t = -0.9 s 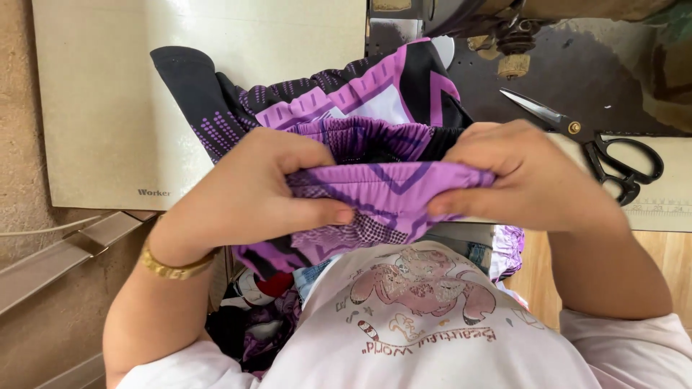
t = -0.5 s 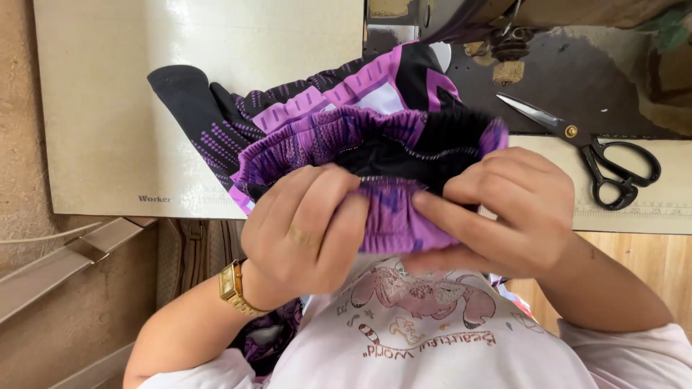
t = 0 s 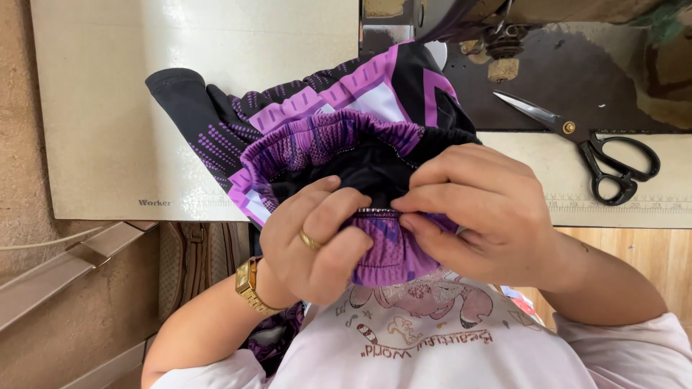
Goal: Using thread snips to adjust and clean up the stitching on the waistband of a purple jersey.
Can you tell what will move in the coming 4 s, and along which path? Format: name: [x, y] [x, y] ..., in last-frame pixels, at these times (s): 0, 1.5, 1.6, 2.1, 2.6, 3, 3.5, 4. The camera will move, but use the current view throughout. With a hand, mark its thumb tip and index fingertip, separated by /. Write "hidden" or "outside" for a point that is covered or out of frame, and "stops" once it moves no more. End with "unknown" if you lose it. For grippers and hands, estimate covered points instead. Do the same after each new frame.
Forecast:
purple and black jersey garment: [335, 151] [339, 147] [340, 146] [340, 142] [344, 145] [340, 140] [336, 134] [329, 125]
left hand: [363, 238]/[360, 234] [358, 182]/[380, 182] [362, 183]/[383, 180] [371, 171]/[385, 168] [407, 317]/[398, 285] [401, 216]/[403, 222] [401, 212]/[404, 195] [396, 207]/[400, 193]
right hand: [403, 211]/[398, 204] [421, 192]/[417, 193] [413, 201]/[418, 195] [402, 253]/[419, 237] [431, 201]/[428, 203] [413, 221]/[420, 226] [437, 236]/[445, 223] [435, 202]/[426, 198]

